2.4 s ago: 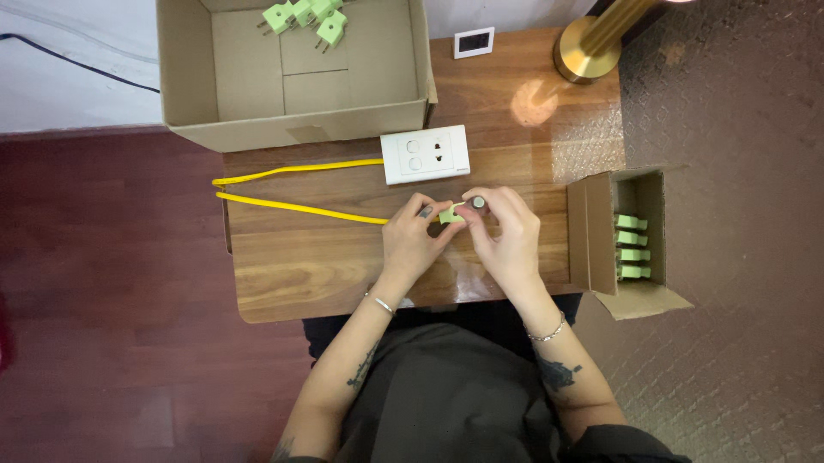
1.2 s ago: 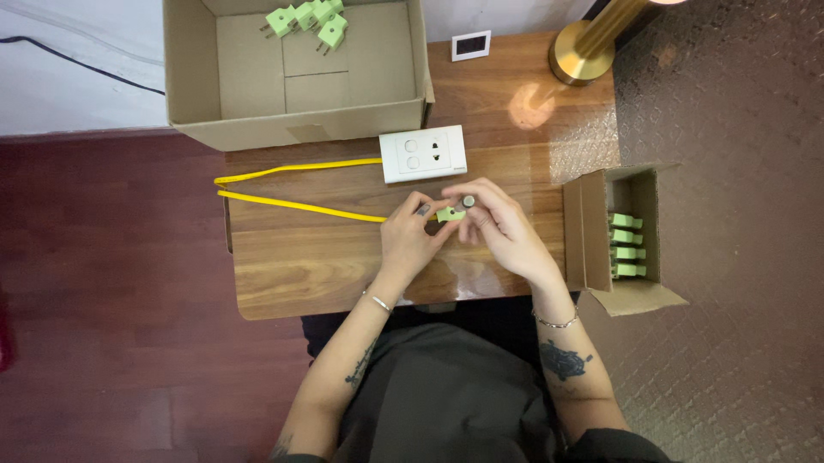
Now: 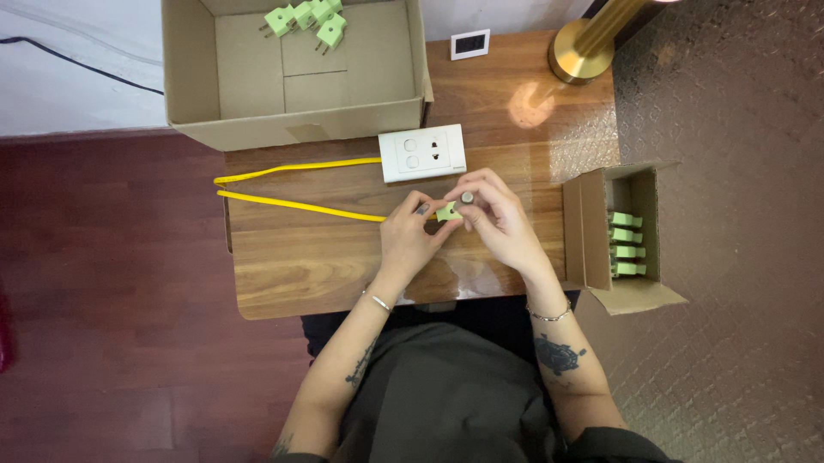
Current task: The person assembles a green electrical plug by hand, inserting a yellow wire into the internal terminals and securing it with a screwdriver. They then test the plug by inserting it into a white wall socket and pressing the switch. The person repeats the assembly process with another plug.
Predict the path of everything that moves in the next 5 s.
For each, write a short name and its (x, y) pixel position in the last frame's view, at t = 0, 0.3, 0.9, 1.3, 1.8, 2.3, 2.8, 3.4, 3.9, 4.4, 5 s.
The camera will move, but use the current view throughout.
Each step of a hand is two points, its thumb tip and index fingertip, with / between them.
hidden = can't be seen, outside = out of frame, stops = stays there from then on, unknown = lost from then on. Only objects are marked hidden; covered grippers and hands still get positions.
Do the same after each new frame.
right hand: (459, 204)/(449, 197) (441, 226)/(448, 194) (461, 204)/(446, 178) (458, 206)/(446, 200) (446, 216)/(451, 200) (443, 222)/(457, 194) (467, 199)/(444, 190) (454, 211)/(451, 202) (454, 216)/(451, 174) (449, 215)/(456, 200) (454, 211)/(451, 196)

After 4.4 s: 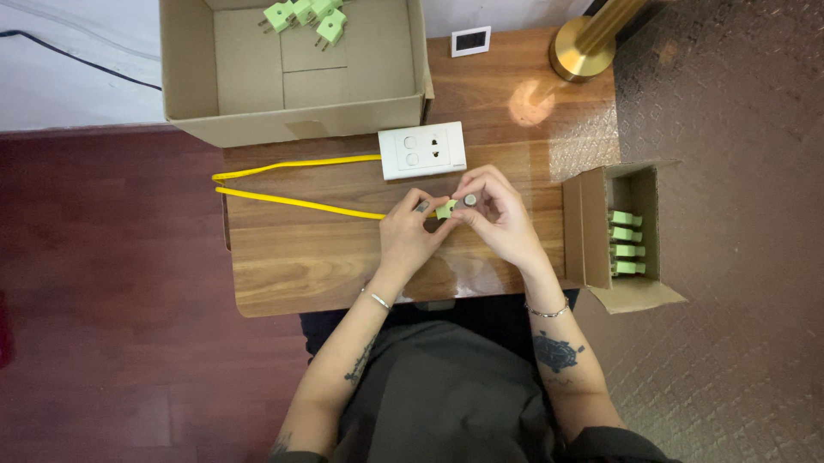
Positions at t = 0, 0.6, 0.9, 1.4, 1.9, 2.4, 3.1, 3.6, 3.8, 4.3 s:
clear-handled screwdriver: (469, 201) (467, 201) (506, 190) (505, 162) stops
green plug cover: (445, 210) (447, 209) (451, 208) (451, 208) (452, 208) (452, 209) (452, 222) (451, 221) (452, 222) (467, 196)
metal plug prong: hidden hidden (469, 200) (470, 200) (471, 202) (471, 201) (472, 216) (471, 216) (471, 217) hidden
left hand: (457, 221)/(448, 203) (456, 222)/(448, 202) (459, 220)/(447, 201) (459, 221)/(447, 202) (458, 220)/(448, 202) (449, 224)/(447, 201) (445, 237)/(445, 215) (428, 230)/(429, 226) stops
right hand: (449, 213)/(456, 198) (454, 208)/(452, 194) (495, 188)/(499, 178) (507, 180)/(510, 177) (492, 198)/(487, 194) (476, 211)/(474, 197) (457, 231)/(459, 211) (456, 232)/(457, 210) (456, 233)/(456, 212) (469, 209)/(474, 186)

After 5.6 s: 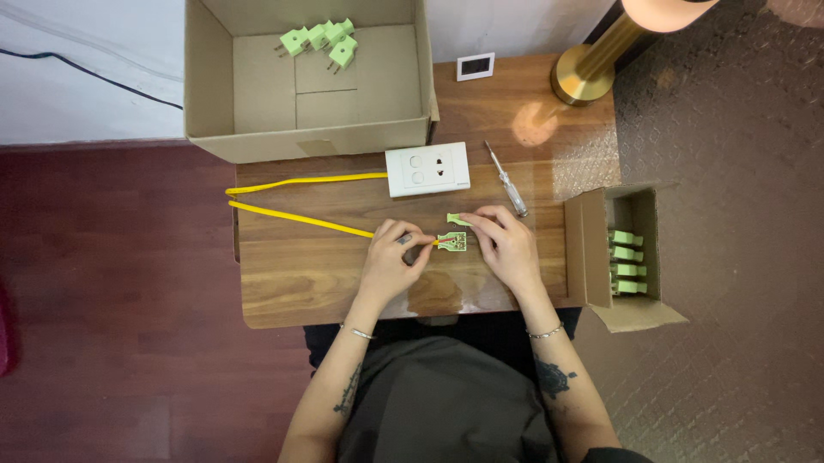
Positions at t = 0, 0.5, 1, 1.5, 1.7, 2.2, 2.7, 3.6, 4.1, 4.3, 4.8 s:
green plug cover: (460, 220) (472, 206) stops
metal plug prong: hidden (470, 245) (470, 245) (470, 245) (470, 245) (470, 245) (470, 245) (468, 244) (476, 228) stops
left hand: (428, 247)/(432, 244) (429, 249)/(433, 244) (429, 247)/(433, 242) (430, 247)/(432, 243) (429, 247)/(433, 243) (429, 248)/(433, 243) (429, 248)/(433, 243) (430, 247)/(433, 245) (429, 247)/(432, 245) (428, 247)/(433, 244) (416, 248)/(414, 247)
right hand: (473, 225)/(462, 221) (482, 220)/(474, 212) (479, 233)/(474, 226) (473, 239)/(474, 238) (474, 239)/(474, 236) (485, 227)/(485, 227) (475, 243)/(477, 239) (473, 246)/(472, 243) (485, 233)/(484, 231) (474, 239)/(476, 230) (462, 250)/(465, 234)

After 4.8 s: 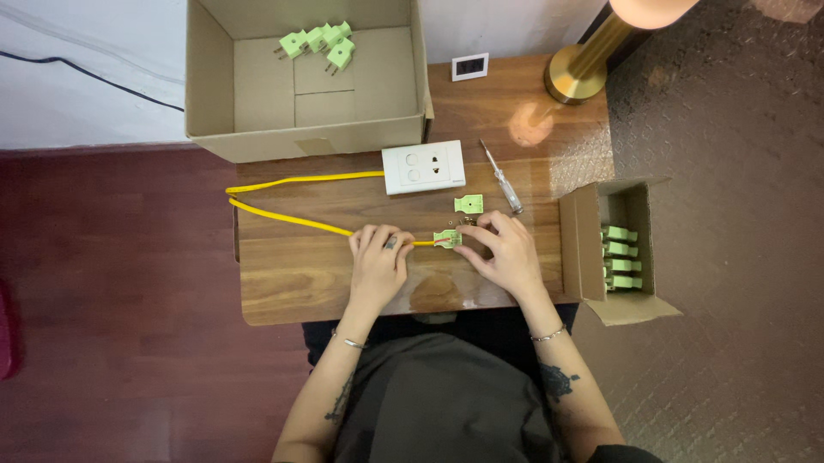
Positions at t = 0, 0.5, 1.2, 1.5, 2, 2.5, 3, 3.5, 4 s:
metal plug prong: (467, 224) (467, 224) (467, 224) (467, 224) (467, 224) (471, 223) (472, 223) (459, 243) (459, 243)
left hand: (412, 245)/(411, 244) (425, 219)/(422, 218) (407, 212)/(406, 209) (404, 216)/(401, 208) (448, 253)/(441, 229) stops
right hand: (457, 246)/(460, 231) (458, 247)/(458, 230) (458, 247)/(458, 230) (458, 247)/(458, 231) (471, 235)/(469, 224) (479, 230)/(478, 227) (479, 230)/(478, 228) (466, 242)/(465, 240) (465, 244)/(465, 240)

